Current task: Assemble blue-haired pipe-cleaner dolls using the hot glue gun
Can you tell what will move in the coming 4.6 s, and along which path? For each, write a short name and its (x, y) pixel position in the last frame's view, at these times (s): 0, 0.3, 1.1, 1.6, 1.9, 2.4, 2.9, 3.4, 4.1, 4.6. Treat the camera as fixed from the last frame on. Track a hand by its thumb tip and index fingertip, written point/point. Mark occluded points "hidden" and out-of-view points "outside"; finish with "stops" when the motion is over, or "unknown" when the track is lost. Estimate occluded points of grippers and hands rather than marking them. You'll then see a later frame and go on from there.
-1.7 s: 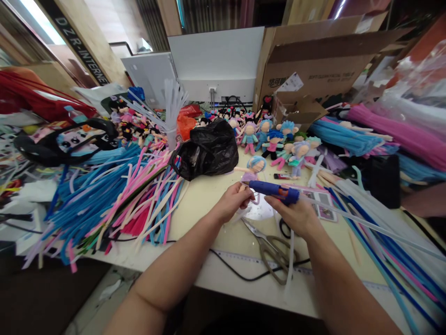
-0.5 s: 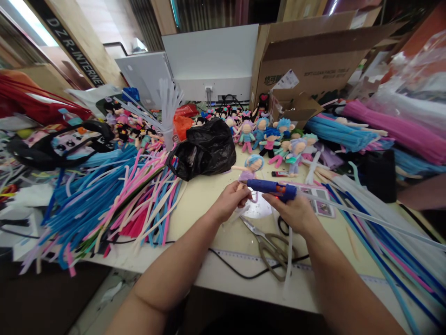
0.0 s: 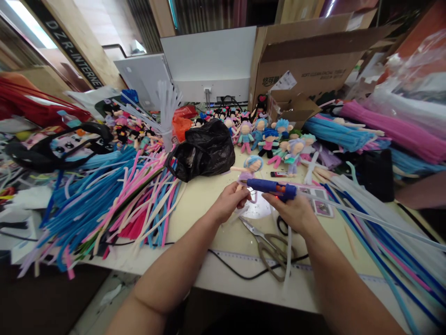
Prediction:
right hand: (265, 193)/(265, 197) (265, 192)/(268, 199) (269, 190)/(275, 199) (270, 189)/(275, 197) (269, 190)/(277, 200) (266, 191)/(271, 199) (265, 194)/(269, 200) (261, 196)/(268, 202) (268, 190)/(276, 200) (269, 190)/(277, 200)

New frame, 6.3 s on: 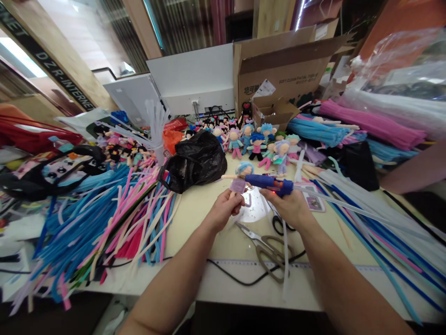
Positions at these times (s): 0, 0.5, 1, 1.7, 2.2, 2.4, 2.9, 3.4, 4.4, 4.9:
blue-haired pipe-cleaner doll in lilac dress: (240, 181) (240, 181) (239, 181) (238, 177) (235, 174) stops
left hand: (244, 195)/(245, 192) (244, 196)/(246, 192) (244, 196)/(245, 193) (233, 191)/(231, 178) (228, 189)/(225, 177) stops

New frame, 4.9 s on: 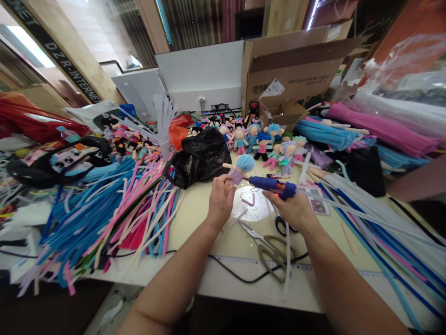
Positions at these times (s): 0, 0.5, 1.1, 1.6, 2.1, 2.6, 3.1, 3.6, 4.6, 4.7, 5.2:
right hand: (264, 191)/(270, 199) (263, 192)/(266, 195) (261, 194)/(261, 194) (259, 195)/(262, 198) (258, 197)/(262, 200) (259, 196)/(260, 199) (258, 197)/(261, 199) (258, 196)/(260, 199) (262, 193)/(266, 198) (263, 193)/(268, 201) (265, 190)/(271, 200)

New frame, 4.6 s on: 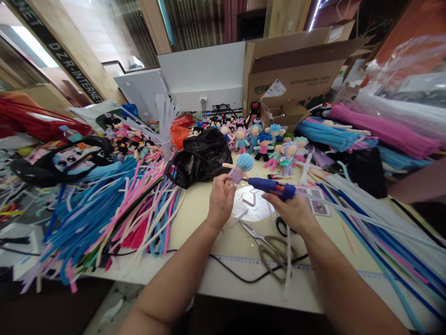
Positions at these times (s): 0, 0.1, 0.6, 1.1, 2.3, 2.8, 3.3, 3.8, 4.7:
blue hot glue gun: (273, 188) (273, 188) (276, 186) (278, 185) (268, 190) (269, 190) (276, 186) (268, 189) (288, 179)
right hand: (264, 193)/(267, 198) (264, 193)/(269, 201) (266, 190)/(272, 201) (267, 190)/(272, 200) (259, 196)/(260, 198) (260, 195)/(261, 198) (266, 191)/(267, 199) (261, 193)/(267, 204) (282, 181)/(277, 188)

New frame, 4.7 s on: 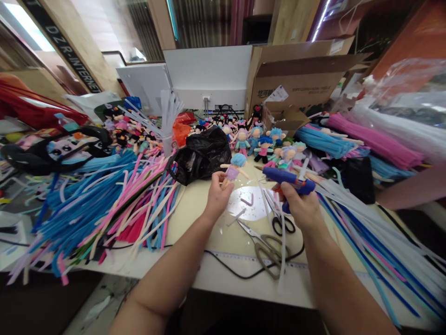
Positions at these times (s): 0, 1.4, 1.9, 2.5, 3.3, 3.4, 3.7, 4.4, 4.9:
blue-haired pipe-cleaner doll in lilac dress: (234, 169) (237, 170) (241, 172) (248, 180) (252, 187) (252, 187) stops
blue hot glue gun: (289, 181) (314, 206) stops
short bent lilac pipe-cleaner piece: (249, 202) (246, 203) (266, 189) (263, 190) (263, 189) (264, 189) (275, 182) (264, 189) (259, 192)
left hand: (232, 185)/(226, 177) (231, 184)/(225, 179) (234, 181)/(231, 182) (240, 187)/(236, 189) (252, 199)/(240, 191) (252, 200)/(240, 191) (250, 196)/(238, 194) (252, 197)/(237, 193) (252, 200)/(238, 193)
right hand: (282, 182)/(277, 189) (254, 204)/(251, 204) (267, 191)/(269, 192) (266, 191)/(271, 189) (260, 187)/(264, 190) (260, 187)/(263, 190) (278, 181)/(279, 181) (267, 189)/(266, 183) (267, 195)/(260, 196)

